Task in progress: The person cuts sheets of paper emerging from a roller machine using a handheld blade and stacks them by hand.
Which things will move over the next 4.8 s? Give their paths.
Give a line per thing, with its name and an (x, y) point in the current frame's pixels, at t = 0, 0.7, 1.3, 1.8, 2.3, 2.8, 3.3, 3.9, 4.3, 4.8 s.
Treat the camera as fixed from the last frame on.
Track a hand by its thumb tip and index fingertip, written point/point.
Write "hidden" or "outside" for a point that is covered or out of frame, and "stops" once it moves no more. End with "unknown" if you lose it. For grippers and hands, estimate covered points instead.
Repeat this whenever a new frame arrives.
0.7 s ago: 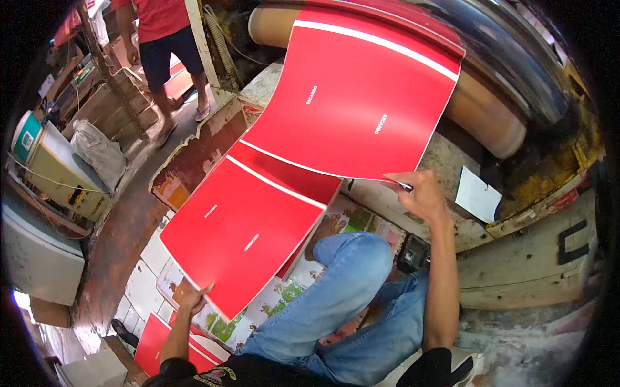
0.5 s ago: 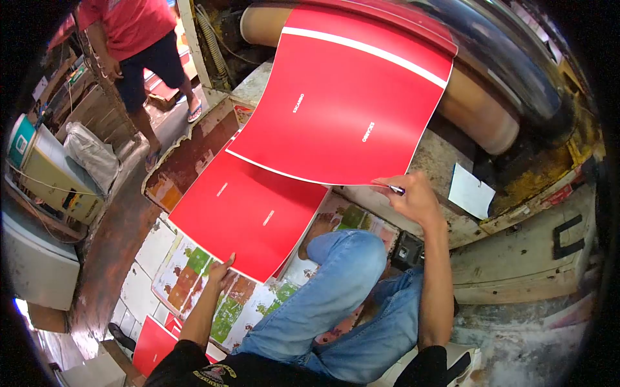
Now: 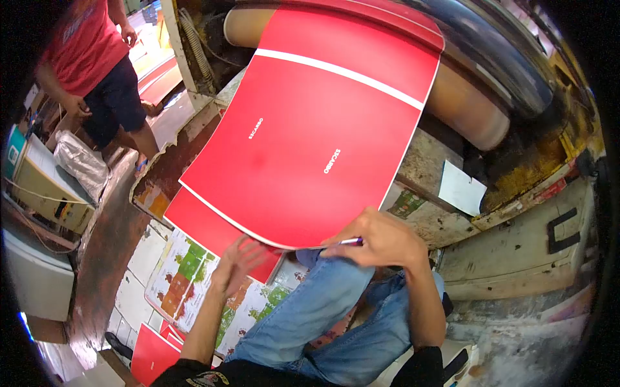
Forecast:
purple-handled cutter blade: (351, 241) (416, 162) (427, 101) (425, 136) (435, 180) (433, 156) (459, 95) (466, 91) (450, 65) (444, 85)
red printed sheet: (300, 150) (277, 194) (260, 205) (198, 240) (146, 59) stops
red printed sheet: (351, 50) (351, 50) (351, 34) (337, 55) (309, 67) (327, 72) (316, 112) (309, 131) (295, 152) (137, 156)
red printed sheet: hidden hidden hidden hidden (371, 23) (371, 23) (371, 23) (371, 23) (379, 28) (382, 40)
left hand: (232, 249)/(250, 234) (248, 285)/(241, 265) (231, 315)/(224, 304) (229, 344)/(232, 337) (277, 343)/(283, 307) (378, 172)/(363, 168) (375, 206)/(356, 206) (376, 218)/(348, 214) (371, 235)/(329, 238) (266, 350)/(268, 344)
right hand: (332, 256)/(325, 243) (420, 146)/(415, 145) (425, 115)/(413, 101) (415, 148)/(408, 141) (406, 192)/(400, 177) (458, 173)/(437, 159) (458, 82)/(451, 84) (458, 85)/(460, 91) (432, 61)/(437, 67) (427, 80)/(432, 86)

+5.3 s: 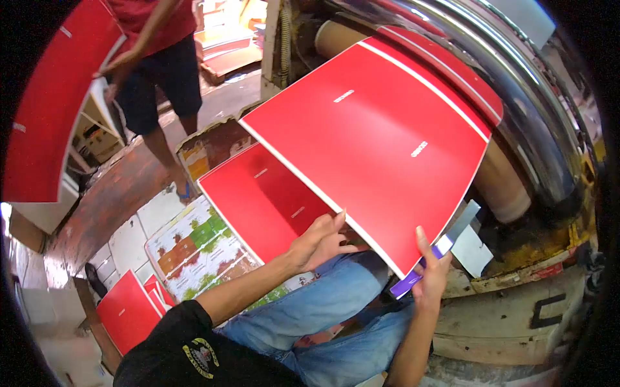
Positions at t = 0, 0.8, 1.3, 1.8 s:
purple-handled cutter blade: (436, 252) (472, 192) (454, 198) (435, 197)
red printed sheet: (376, 145) (343, 181) (318, 196) (245, 211)
red printed sheet: (436, 79) (436, 79) (436, 79) (409, 120)
left hand: (337, 216)/(355, 209) (310, 258)/(312, 248) (281, 281)/(282, 271) (211, 271)/(208, 257)
right hand: (420, 231)/(428, 223) (475, 177)/(471, 176) (461, 194)/(466, 174) (442, 211)/(436, 195)

